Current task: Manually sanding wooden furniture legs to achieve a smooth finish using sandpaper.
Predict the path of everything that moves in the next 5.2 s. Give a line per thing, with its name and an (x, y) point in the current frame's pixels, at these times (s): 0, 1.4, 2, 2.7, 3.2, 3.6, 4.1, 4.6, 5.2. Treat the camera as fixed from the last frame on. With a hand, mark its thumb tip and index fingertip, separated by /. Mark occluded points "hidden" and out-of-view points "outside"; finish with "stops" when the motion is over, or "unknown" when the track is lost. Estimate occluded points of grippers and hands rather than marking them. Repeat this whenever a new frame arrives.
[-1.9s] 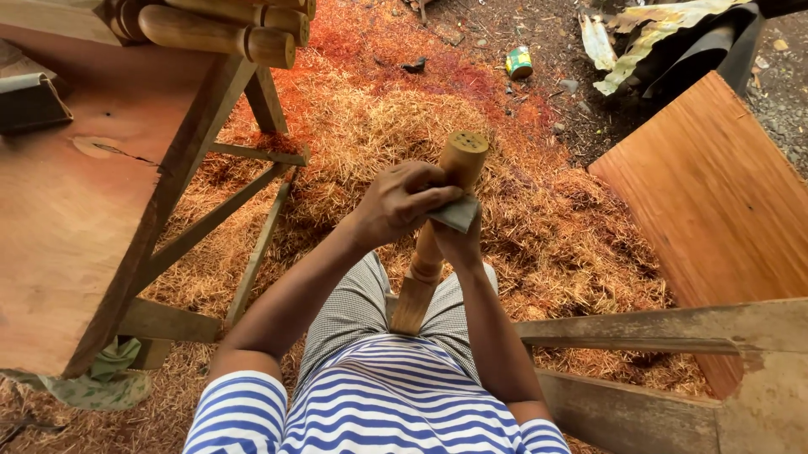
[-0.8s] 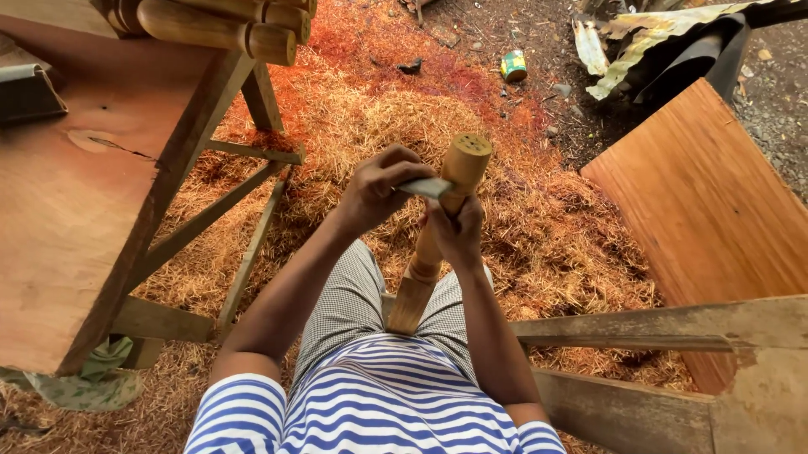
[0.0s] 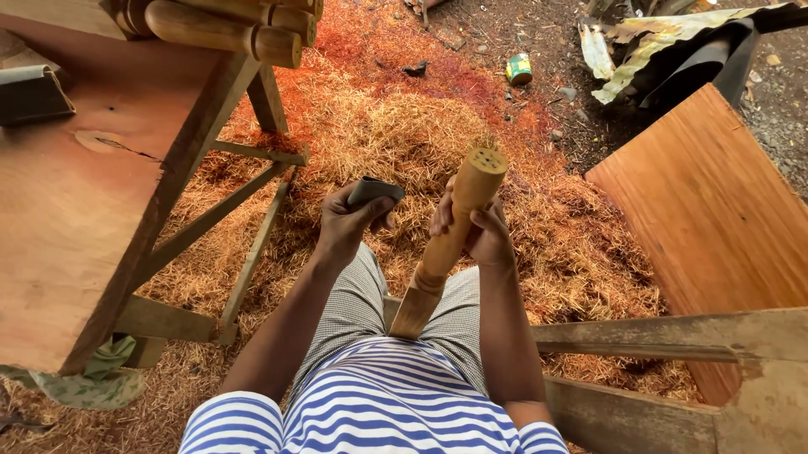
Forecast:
turned wooden furniture leg: (443, 250) (419, 252) (421, 268) (432, 248) (435, 254) (433, 253) (427, 255) (439, 251) (432, 250)
folded gray sandpaper: (375, 192) (425, 196) (483, 184) (424, 191) (397, 178) (436, 205) (402, 203) (392, 176) (405, 222)
left hand: (386, 203)/(390, 194) (422, 199)/(419, 182) (462, 190)/(463, 172) (422, 193)/(424, 173) (406, 171)/(405, 163) (433, 205)/(439, 188) (412, 206)/(413, 184) (401, 177)/(397, 167) (418, 225)/(419, 214)
right hand: (469, 208)/(449, 185) (413, 206)/(421, 184) (415, 193)/(436, 179) (432, 202)/(444, 183) (433, 209)/(440, 197) (430, 212)/(438, 194) (424, 227)/(417, 208) (473, 202)/(431, 198) (456, 212)/(433, 194)

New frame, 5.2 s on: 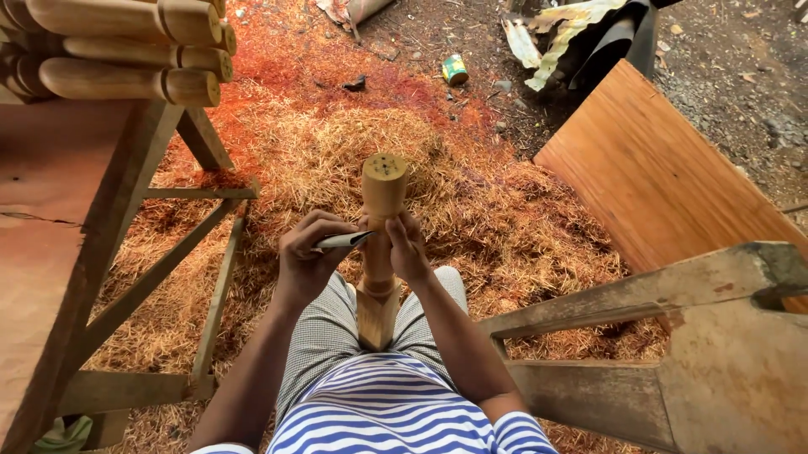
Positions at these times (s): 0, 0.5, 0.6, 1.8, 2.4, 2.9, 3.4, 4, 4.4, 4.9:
turned wooden furniture leg: (377, 261) (377, 259) (374, 259) (368, 260) (382, 228) (348, 271) (339, 304) (338, 300) (340, 304) (344, 308)
folded gray sandpaper: (342, 241) (349, 233) (344, 237) (349, 230) (288, 236) (281, 252) (281, 284) (276, 252) (268, 264) (281, 261)
left hand: (356, 241)/(354, 230) (357, 238)/(357, 225) (354, 239)/(355, 226) (348, 239)/(354, 209) (305, 236)/(304, 211) (296, 253)/(288, 237) (293, 283)/(278, 279) (284, 255)/(275, 255) (274, 264)/(266, 267) (282, 262)/(273, 265)
right hand: (391, 219)/(367, 207) (400, 216)/(372, 201) (384, 243)/(369, 198) (356, 318)/(366, 261) (378, 289)/(391, 230) (358, 315)/(365, 277) (347, 338)/(355, 303) (338, 331)/(348, 290) (343, 335)/(355, 296) (348, 336)/(355, 296)

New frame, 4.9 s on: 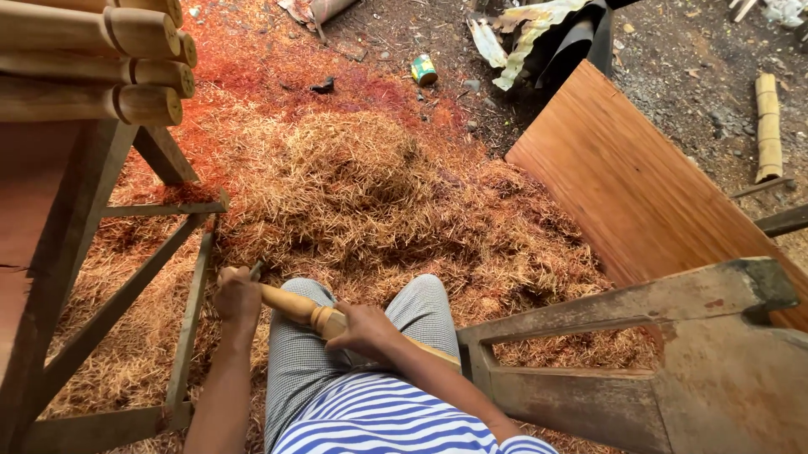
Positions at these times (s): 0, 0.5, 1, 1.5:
folded gray sandpaper: (255, 271) (257, 271) (253, 278) (273, 262)

